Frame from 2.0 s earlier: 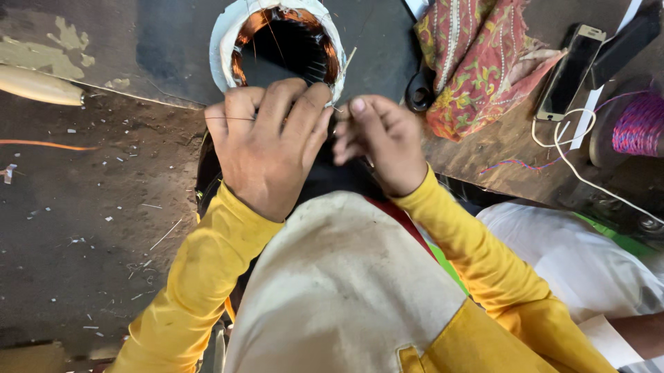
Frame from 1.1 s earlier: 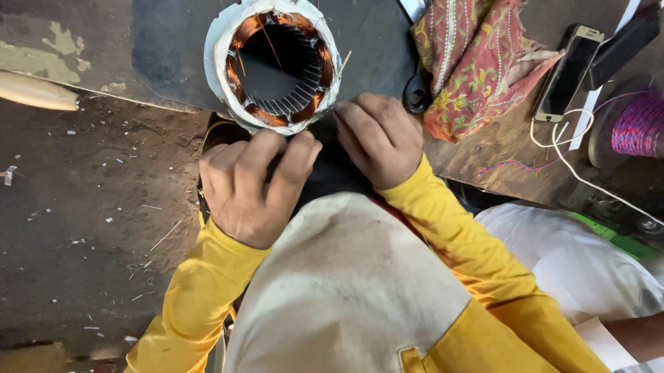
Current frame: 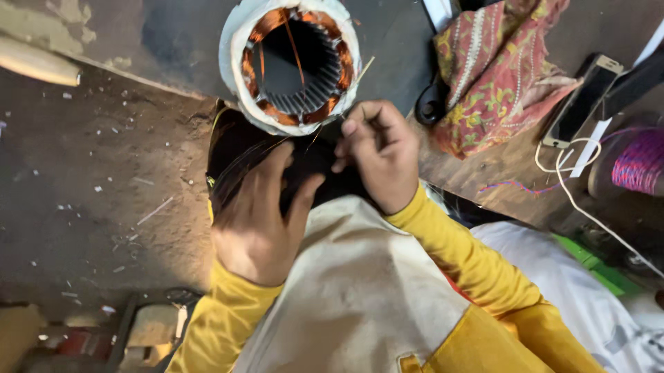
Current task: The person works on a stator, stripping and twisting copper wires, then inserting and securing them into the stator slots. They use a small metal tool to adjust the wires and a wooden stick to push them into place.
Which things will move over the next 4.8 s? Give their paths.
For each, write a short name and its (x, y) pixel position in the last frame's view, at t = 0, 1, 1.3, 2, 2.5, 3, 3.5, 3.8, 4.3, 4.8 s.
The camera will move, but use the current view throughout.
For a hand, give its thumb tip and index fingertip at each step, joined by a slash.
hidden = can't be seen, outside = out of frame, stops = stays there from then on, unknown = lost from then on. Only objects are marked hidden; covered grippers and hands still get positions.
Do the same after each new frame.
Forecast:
stator with copper windings: (290, 64) (287, 67) (292, 67) (287, 60) (285, 55) (292, 54) (300, 52) (298, 51) (303, 56) (299, 59)
thin copper wire: (320, 132) (353, 147) (355, 154) (356, 135) (357, 110) (367, 120) (366, 123) (366, 142) (363, 121) (355, 128)
left hand: (312, 181)/(285, 150) (334, 149)/(339, 128) (340, 141)/(349, 123) (339, 124)/(339, 115) (327, 116)/(331, 111) (344, 125)/(348, 111) (349, 122)/(356, 109) (344, 126)/(349, 113) (345, 128)/(360, 89) (349, 126)/(355, 100)
right hand: (349, 123)/(351, 123) (358, 131)/(351, 136) (367, 153)/(384, 139) (359, 137)/(361, 121) (369, 110)/(371, 105) (382, 105)/(378, 98) (363, 115)/(359, 108) (369, 146)/(374, 141) (371, 142)/(376, 143) (378, 110)/(368, 108)

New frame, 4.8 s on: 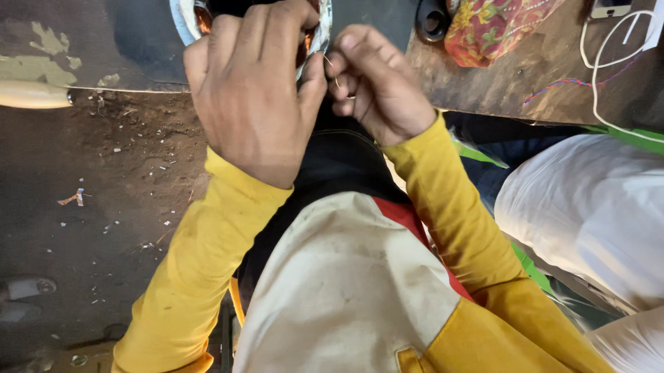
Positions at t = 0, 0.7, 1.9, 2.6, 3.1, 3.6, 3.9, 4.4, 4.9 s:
thin copper wire: (331, 68) (334, 58) (340, 14) (343, 64) (331, 56) (345, 58) (347, 66) (337, 61) (332, 61)
left hand: (316, 63)/(303, 24) (322, 56)/(307, 31) (308, 61)/(309, 41) (321, 69)/(319, 46) (312, 58)/(303, 17) (319, 59)/(313, 24) (312, 66)/(325, 43) (316, 68)/(313, 32) (315, 69)/(323, 54)
right hand: (355, 42)/(346, 45) (336, 95)/(342, 81) (361, 40)/(361, 29) (338, 45)/(329, 44) (337, 98)/(346, 86) (366, 28)/(355, 29) (365, 46)/(351, 48) (337, 101)/(344, 90) (352, 60)/(353, 45)

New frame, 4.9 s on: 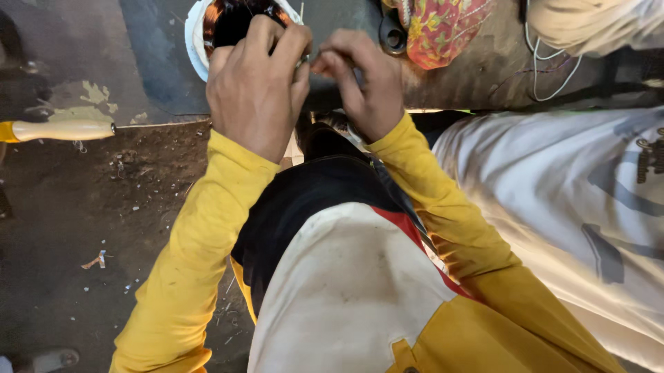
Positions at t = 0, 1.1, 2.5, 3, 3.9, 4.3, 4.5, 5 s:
stator with copper windings: (247, 33) (234, 35) (240, 15) (249, 13) (249, 8) (252, 4) (253, 2) (266, 25)
thin copper wire: (311, 58) (318, 97) (314, 42) (326, 65) (322, 72) (330, 41) stops
red floral cloth: (446, 29) (446, 29) (446, 29) (446, 29) (446, 29) (446, 29) (446, 29) outside
left hand: (300, 66)/(303, 48) (293, 65)/(290, 57) (295, 56)/(299, 32) (303, 59)/(311, 28) (310, 57)/(314, 28) (313, 51)/(313, 28) (317, 49)/(315, 24) (357, 84)/(342, 69)
right hand: (327, 57)/(326, 45) (322, 106)/(322, 92) (324, 62)/(327, 41) (338, 69)/(339, 55) (319, 68)/(322, 62) (333, 64)/(341, 49) (335, 60)/(340, 52) outside

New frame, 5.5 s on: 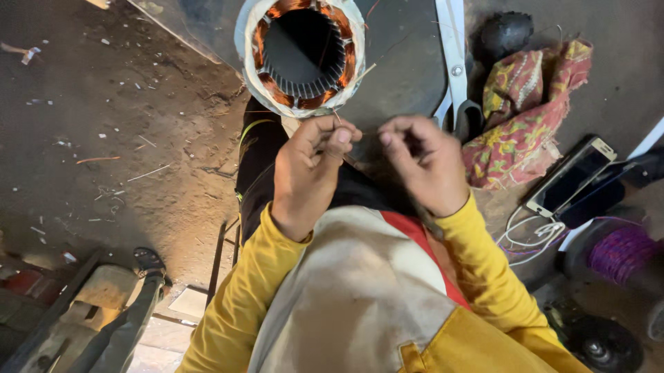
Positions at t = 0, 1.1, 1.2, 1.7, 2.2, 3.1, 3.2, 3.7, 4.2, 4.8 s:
stator with copper windings: (301, 52) (283, 36) (278, 35) (307, 31) stops
thin copper wire: (337, 118) (336, 107) (334, 108) (327, 108) (338, 109) (350, 83) (341, 86) (331, 83) (328, 81) (335, 84)
large black-handled scissors: (456, 73) (456, 73) (456, 73) (456, 73) (456, 73) (489, 47) (549, 53) (395, 138) (380, 132) (387, 139)
left hand: (346, 130)/(352, 125) (311, 108)/(322, 88) (308, 107)/(318, 89) (348, 141)/(324, 118) (331, 126)/(326, 108) (349, 110)/(349, 88) (332, 110)/(326, 95) (318, 115)/(313, 110) (320, 114)/(315, 100) (331, 122)/(326, 104)
right hand: (386, 138)/(383, 133) (346, 154)/(350, 148) (330, 159)/(335, 153) (401, 173)/(379, 146) (352, 120)/(355, 107) (482, 81)/(510, 45) (523, 106)/(533, 70) (396, 140)/(380, 147) (367, 133)/(360, 119) (363, 136)/(382, 136)

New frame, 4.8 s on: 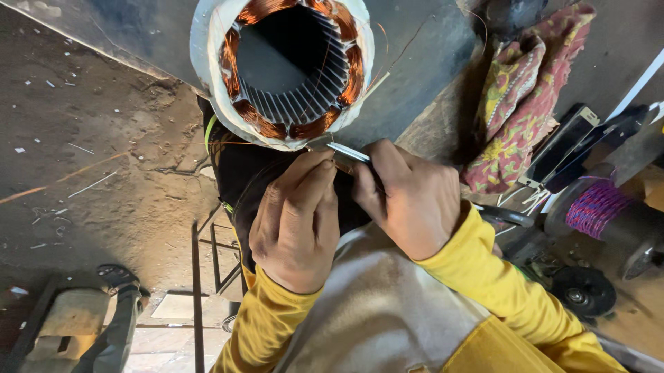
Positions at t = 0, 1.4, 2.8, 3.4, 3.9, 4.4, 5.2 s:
stator with copper windings: (283, 62) (283, 62) (367, 78) (373, 83) (393, 85) (370, 100) (370, 100)
thin copper wire: (332, 140) (341, 127) (377, 151) (388, 145) (376, 201) (355, 194) (389, 184)
large black-handled scissors: (384, 169) (524, 73) (506, 161) stops
left hand: (327, 171)/(322, 160) (357, 154)/(359, 131) (387, 148)/(411, 139) (388, 152)/(407, 137) (404, 150)/(421, 135) (328, 275)/(358, 260) (259, 175)/(275, 149)
right hand: (359, 171)/(380, 170) (542, 71)/(574, 53) (449, 266)/(451, 268) (393, 154)/(419, 152) (459, 313)/(461, 320) (398, 174)/(400, 159) (446, 303)/(450, 297)

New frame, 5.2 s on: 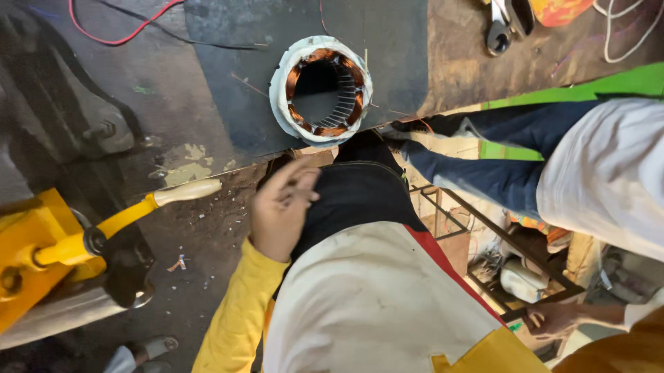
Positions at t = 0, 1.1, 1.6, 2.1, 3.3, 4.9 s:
stator with copper windings: (321, 91) (321, 91) (321, 91) (305, 53) (337, 82) (360, 105)
left hand: (316, 175)/(315, 154) (232, 321)/(227, 300) (263, 128)/(272, 86) (271, 78)/(267, 75) (331, 143)/(331, 116) (348, 79)/(355, 70)
right hand: (572, 174)/(574, 165) (581, 81)/(588, 69) (329, 55)/(306, 58) (544, 74)/(542, 51) (368, 137)/(350, 124) (401, 80)/(401, 73)

